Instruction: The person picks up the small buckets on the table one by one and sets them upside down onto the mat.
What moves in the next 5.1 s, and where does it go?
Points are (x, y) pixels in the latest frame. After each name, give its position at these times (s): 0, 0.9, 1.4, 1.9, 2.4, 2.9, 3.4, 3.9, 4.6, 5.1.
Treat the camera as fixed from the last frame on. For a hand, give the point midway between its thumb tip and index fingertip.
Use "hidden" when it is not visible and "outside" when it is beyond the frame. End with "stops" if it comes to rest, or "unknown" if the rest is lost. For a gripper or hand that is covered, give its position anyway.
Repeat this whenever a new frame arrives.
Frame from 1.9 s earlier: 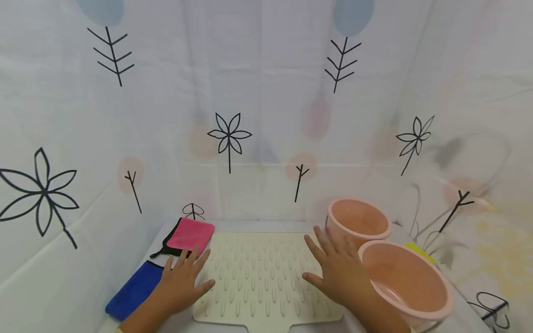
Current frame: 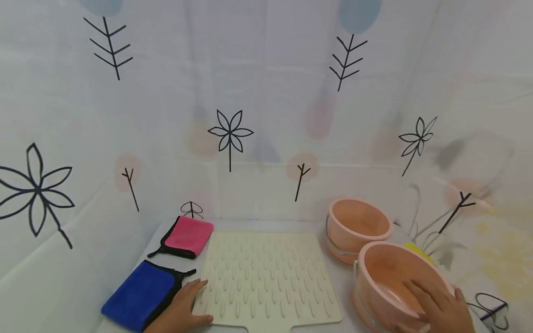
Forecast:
small pink bucket with grey handle: (400, 287) (401, 287) (403, 288) (402, 286) (395, 284) (368, 274) (345, 267) (328, 260) (309, 248) (291, 254)
right hand: (402, 303) (414, 323) (415, 321) (413, 321) (404, 320) (385, 317) (363, 312) (345, 303) (328, 291) (312, 292)

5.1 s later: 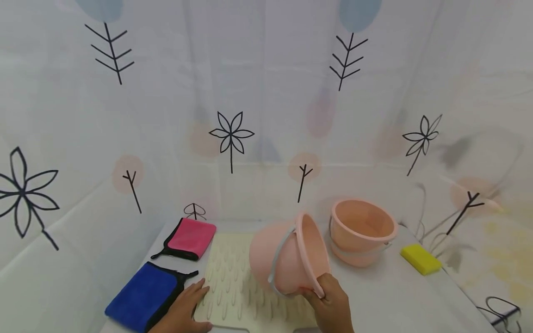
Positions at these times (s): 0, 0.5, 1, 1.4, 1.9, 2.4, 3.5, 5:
small pink bucket with grey handle: (291, 256) (285, 261) (287, 262) (282, 265) (283, 264) (283, 264) (279, 265) (259, 264)
left hand: (218, 309) (218, 309) (220, 303) (230, 286) (257, 262) (260, 262) (255, 258) (237, 253)
right hand: (313, 295) (309, 287) (311, 286) (308, 288) (310, 287) (310, 287) (305, 290) (328, 290)

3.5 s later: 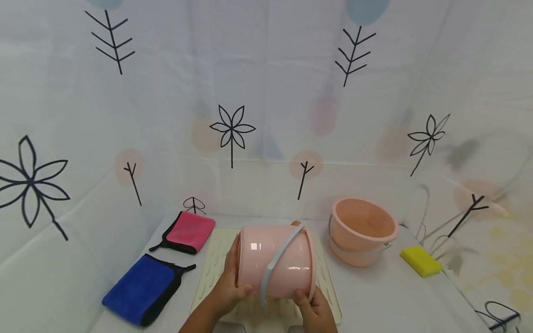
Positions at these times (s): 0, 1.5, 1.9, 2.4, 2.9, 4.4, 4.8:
small pink bucket with grey handle: (277, 263) (256, 262) (248, 257) (229, 250) (205, 247) (224, 254) (229, 254)
left hand: (253, 255) (235, 250) (224, 246) (206, 244) (185, 240) (222, 238) (238, 238)
right hand: (303, 289) (325, 289) (335, 300) (336, 312) stops

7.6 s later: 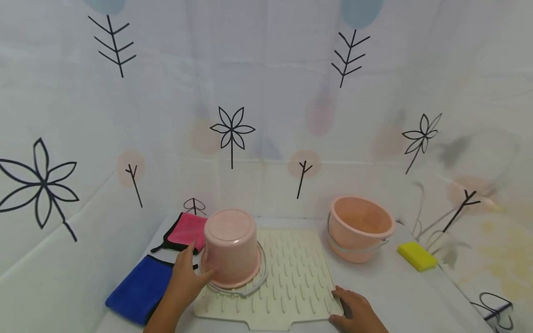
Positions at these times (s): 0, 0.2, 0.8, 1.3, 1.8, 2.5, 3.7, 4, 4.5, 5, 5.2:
left hand: (214, 254) (217, 264) (218, 287) (219, 300) stops

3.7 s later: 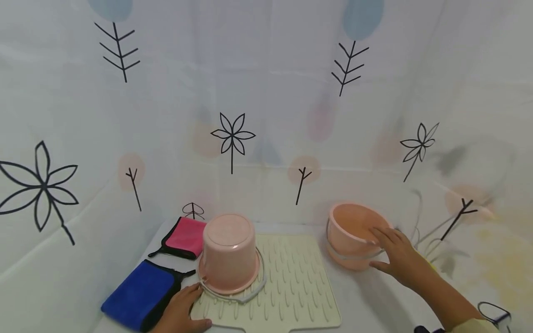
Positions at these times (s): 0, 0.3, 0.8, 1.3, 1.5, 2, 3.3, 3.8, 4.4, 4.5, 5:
small pink bucket with grey handle: (358, 237) (358, 237) (358, 237) (359, 236) (359, 237) (361, 236) (355, 240) (346, 242) (336, 246) (334, 246) (327, 246)
right hand: (378, 247) (380, 243) (373, 244) (369, 250) (370, 254) (371, 259) (369, 265) (360, 268) (350, 271) (348, 270) (346, 270)

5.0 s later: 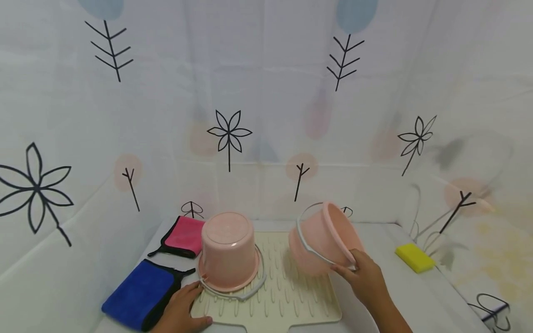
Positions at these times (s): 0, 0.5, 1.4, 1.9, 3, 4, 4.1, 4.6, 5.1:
small pink bucket with grey handle: (326, 241) (321, 242) (318, 246) (317, 246) (313, 249) stops
left hand: (216, 306) (216, 306) (216, 305) (216, 304) (267, 271) (292, 245) stops

